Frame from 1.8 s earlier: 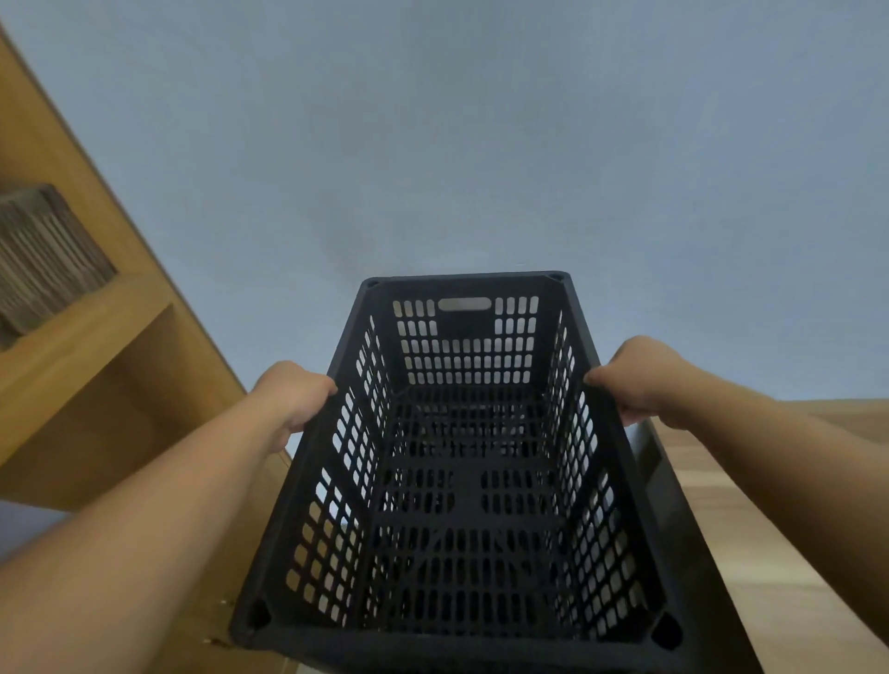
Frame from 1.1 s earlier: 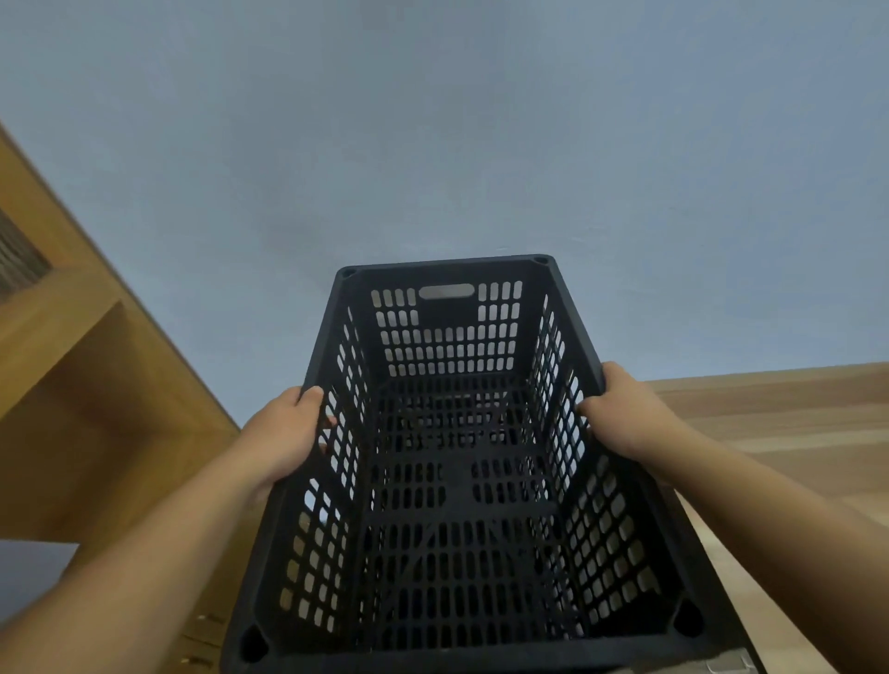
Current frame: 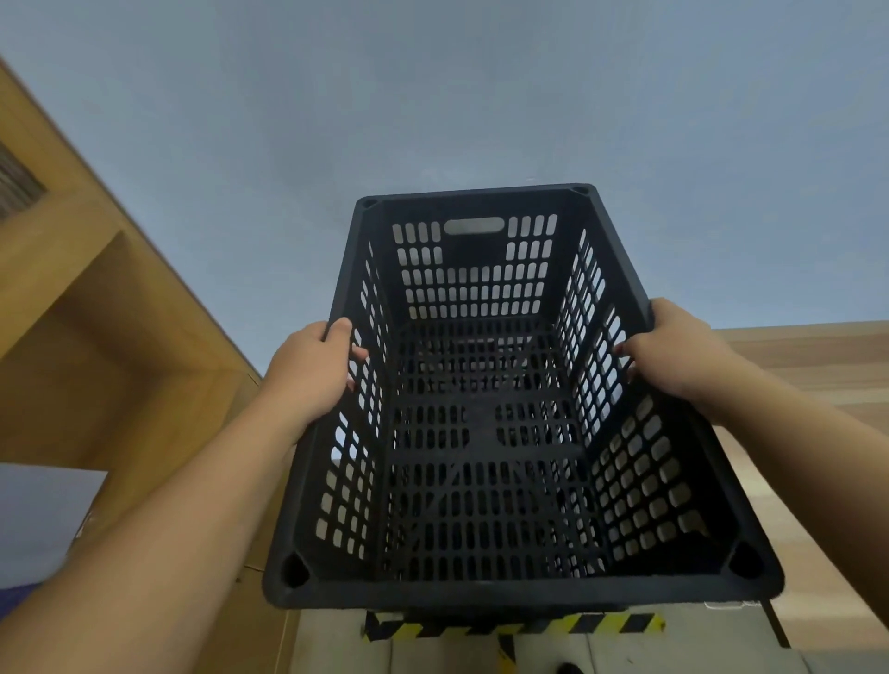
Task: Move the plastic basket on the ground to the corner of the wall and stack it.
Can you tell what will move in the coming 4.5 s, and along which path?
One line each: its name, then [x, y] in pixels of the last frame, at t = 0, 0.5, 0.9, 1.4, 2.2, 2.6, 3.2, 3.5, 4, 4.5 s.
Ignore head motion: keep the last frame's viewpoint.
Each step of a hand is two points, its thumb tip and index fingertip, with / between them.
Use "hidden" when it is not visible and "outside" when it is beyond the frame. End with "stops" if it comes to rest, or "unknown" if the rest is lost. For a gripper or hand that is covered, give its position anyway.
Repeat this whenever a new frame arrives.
stack of black plastic baskets: [489, 410] [491, 419] [490, 435] [493, 432] [504, 434] [523, 428] [515, 426] [505, 424] [527, 421] [531, 382]
left hand: [342, 314]/[363, 345] [341, 331]/[369, 368] [341, 336]/[364, 369] [343, 328]/[354, 358] [352, 366]/[366, 390] [373, 391]/[367, 414] [388, 307]/[360, 249] [374, 283]/[349, 228] [366, 306]/[337, 249] [362, 312]/[305, 278]
right hand: [631, 343]/[630, 329] [632, 346]/[638, 329] [633, 353]/[634, 337] [655, 363]/[661, 347] [673, 367]/[685, 355] [665, 327]/[666, 295] [634, 454]/[670, 381] [644, 442]/[640, 427] [689, 386]/[688, 403] [671, 294]/[676, 295]

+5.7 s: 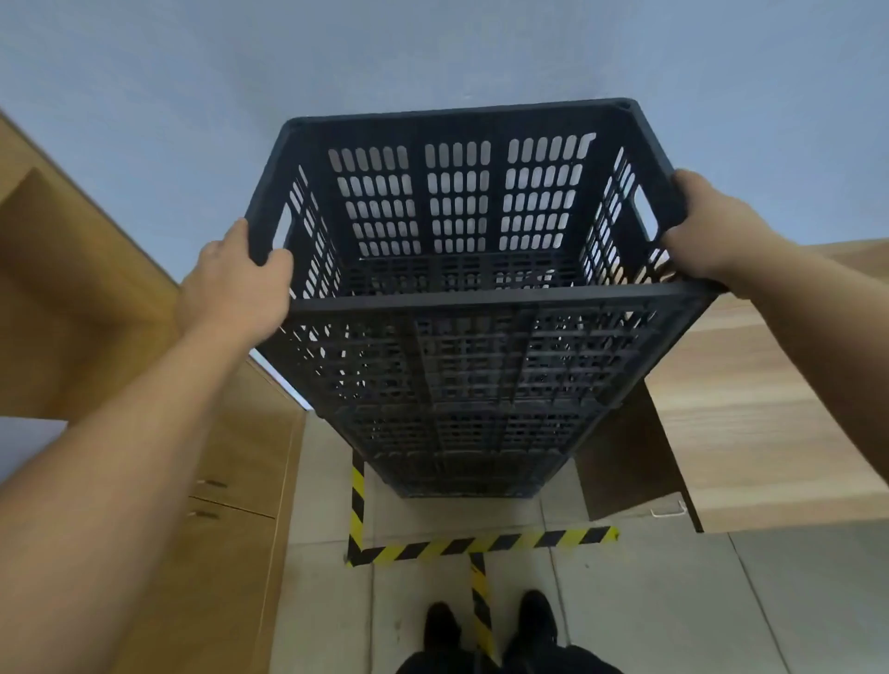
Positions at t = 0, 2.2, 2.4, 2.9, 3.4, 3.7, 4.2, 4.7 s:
stack of black plastic baskets: [465, 299] [467, 299] [472, 296] [468, 275] [468, 286] [470, 285] [462, 297] [467, 329]
left hand: [278, 244]/[260, 229] [291, 358]/[326, 359] [296, 369]/[329, 368] [311, 369]/[340, 350] [311, 378]/[336, 362] [314, 382]/[340, 366] [319, 405]/[318, 400] [389, 446]/[366, 416]
right hand: [681, 235]/[667, 187] [625, 369]/[614, 370] [628, 372]/[619, 360] [625, 354]/[612, 339] [624, 368]/[614, 353] [626, 364]/[617, 350] [647, 367]/[616, 381] [613, 391]/[617, 392]

